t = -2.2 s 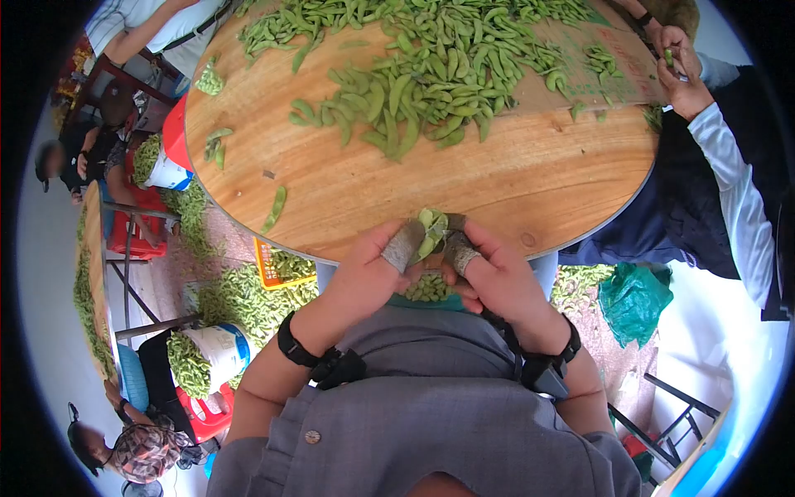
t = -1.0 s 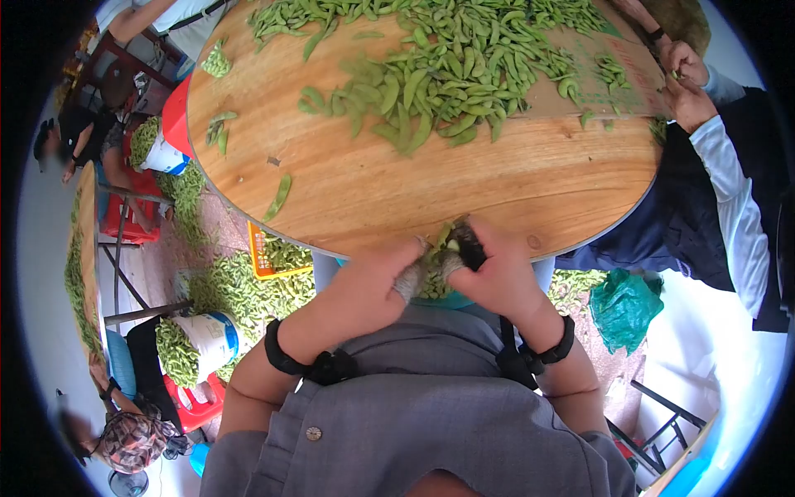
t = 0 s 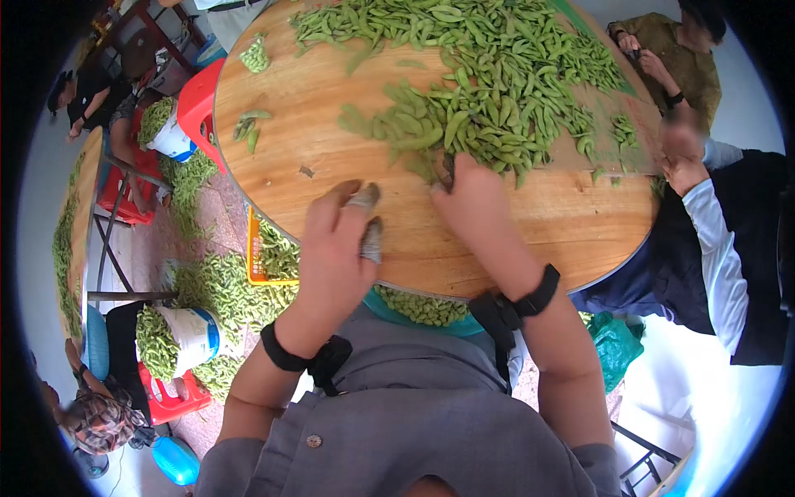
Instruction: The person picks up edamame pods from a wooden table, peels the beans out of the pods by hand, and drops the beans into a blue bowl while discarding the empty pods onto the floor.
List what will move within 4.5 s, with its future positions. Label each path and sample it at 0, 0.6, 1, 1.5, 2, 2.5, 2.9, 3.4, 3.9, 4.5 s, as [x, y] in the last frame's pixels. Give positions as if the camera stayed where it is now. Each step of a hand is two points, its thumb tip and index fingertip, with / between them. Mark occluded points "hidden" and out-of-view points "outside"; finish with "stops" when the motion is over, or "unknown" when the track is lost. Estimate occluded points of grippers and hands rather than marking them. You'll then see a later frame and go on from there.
green edamame pod: hidden [450, 242] [466, 259] [460, 269] [457, 284] [466, 269] [464, 278] [438, 267] [468, 318] [448, 322]
left hand: [373, 231]/[373, 192] [433, 269]/[439, 255] [457, 279]/[463, 274] [450, 285]/[460, 269] [460, 301]/[457, 279] [449, 268]/[466, 268] [438, 303]/[449, 290] [424, 290]/[439, 266] [456, 311]/[472, 266] [434, 309]/[442, 264]
right hand: [436, 188]/[454, 175] [477, 239]/[474, 238] [484, 262]/[473, 253] [493, 297]/[471, 265] [485, 299]/[468, 276] [494, 300]/[476, 265] [477, 295]/[482, 269] [476, 324]/[483, 297] [476, 291]/[471, 286] [461, 318]/[465, 303]

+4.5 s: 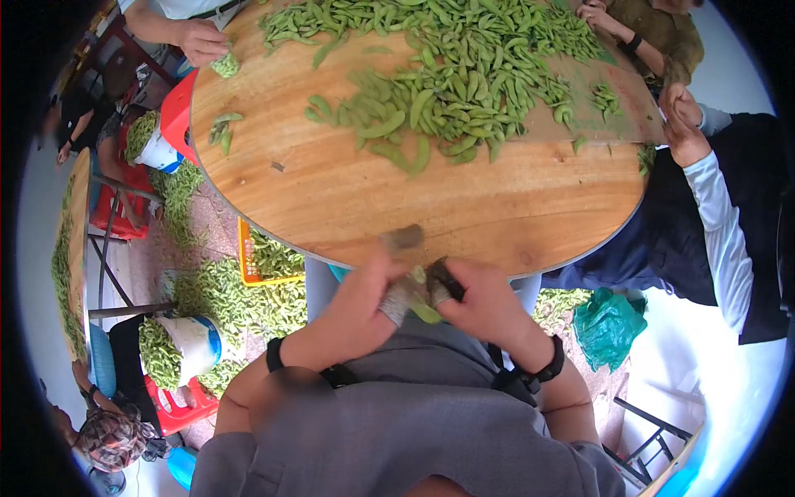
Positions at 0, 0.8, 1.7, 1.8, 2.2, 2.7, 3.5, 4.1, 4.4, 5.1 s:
green edamame pod: [421, 155] hidden [438, 236] [439, 238] [448, 262] [447, 237] [415, 228] [443, 268] [438, 251] [436, 278]
left hand: [404, 292]/[409, 245] [413, 159]/[413, 141] [421, 270]/[430, 263] [414, 273]/[423, 257] [425, 277]/[434, 279] [436, 259]/[432, 255] [409, 243]/[415, 256] [428, 281]/[435, 287] [440, 268]/[447, 264] [415, 272]/[429, 264]
right hand: [437, 301]/[441, 285] [472, 279]/[467, 252] [466, 274]/[444, 234] [466, 281]/[445, 232] [475, 275]/[446, 257] [469, 269]/[449, 237] [473, 257]/[470, 243] [461, 258]/[452, 260] [464, 239]/[457, 241] [473, 252]/[486, 233]

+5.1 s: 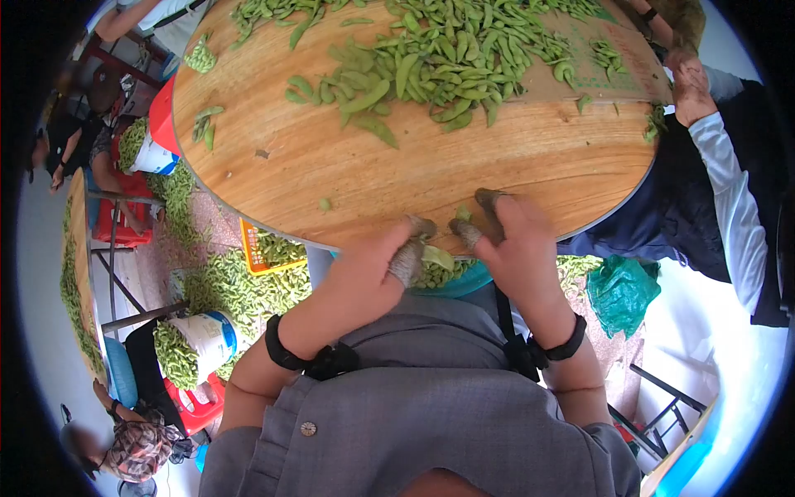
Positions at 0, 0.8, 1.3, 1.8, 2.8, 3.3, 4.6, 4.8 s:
green edamame pod: [436, 256] [315, 239] hidden hidden hidden hidden hidden hidden
green edamame pod: [375, 129] [375, 129] [375, 129] [386, 152] [412, 208] [418, 235] [414, 229] [414, 207]
left hand: [412, 253]/[426, 242] [316, 252]/[333, 238] [234, 214]/[226, 192] [366, 159]/[374, 138] [398, 237]/[409, 227] [403, 264]/[414, 251] [387, 247]/[400, 230] [383, 237]/[396, 223]
right hand: [475, 225]/[488, 203] [345, 262]/[351, 238] [337, 255]/[328, 232] [436, 270]/[436, 246] [447, 249]/[424, 236] [445, 257]/[410, 232] [439, 231]/[443, 209] [438, 230]/[450, 213]

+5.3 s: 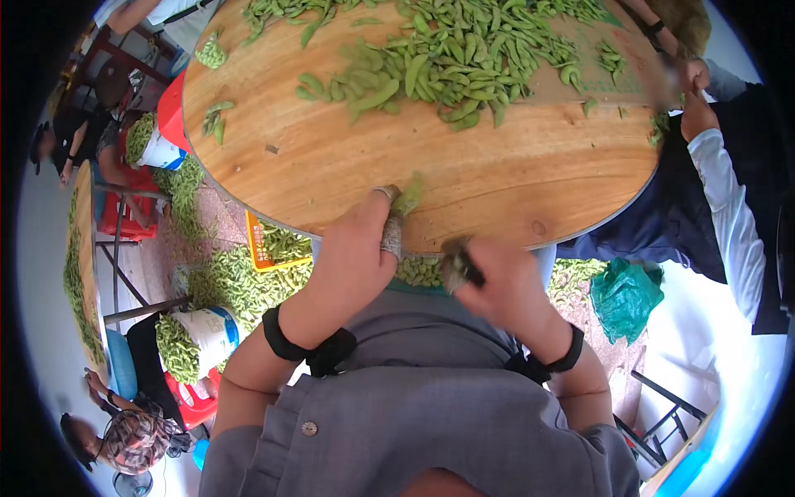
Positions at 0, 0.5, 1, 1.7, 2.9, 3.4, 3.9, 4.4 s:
green edamame pod: [409, 195] [466, 215] [420, 142] hidden hidden hidden hidden hidden
green edamame pod: [376, 96] [376, 96] [376, 96] [376, 96] [435, 206] [435, 207] [425, 205] [433, 222]
left hand: [385, 236]/[390, 201] [456, 261]/[466, 241] [409, 185]/[411, 170] [235, 245]/[227, 219] [410, 229]/[418, 206] [415, 220]/[419, 200] [411, 202]/[431, 209] [414, 223]/[428, 212]
right hand: [454, 274]/[467, 257] [475, 298]/[481, 284] [458, 293]/[469, 283] [408, 108]/[411, 96] [463, 234]/[437, 211] [462, 231]/[436, 206] [469, 223]/[445, 195] [452, 218]/[454, 190]

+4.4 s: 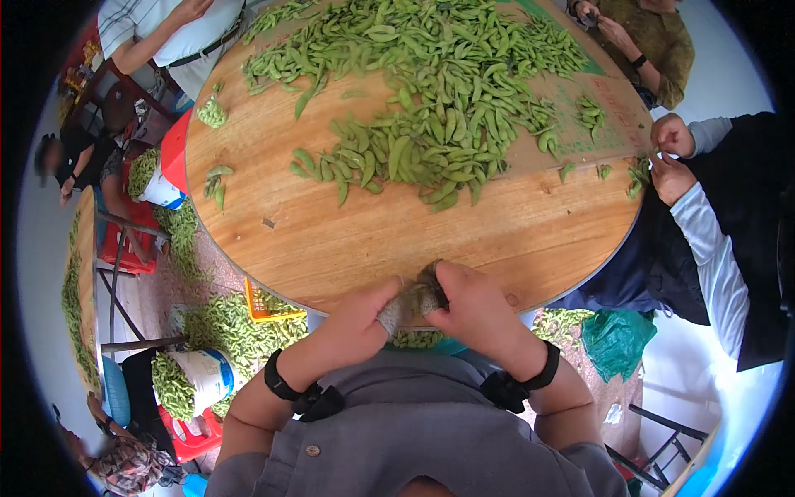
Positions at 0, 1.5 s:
green edamame pod: [414, 298] [390, 275]
left hand: [394, 306]/[407, 295] [366, 294]/[371, 297]
right hand: [428, 299]/[430, 274] [438, 323]/[433, 303]

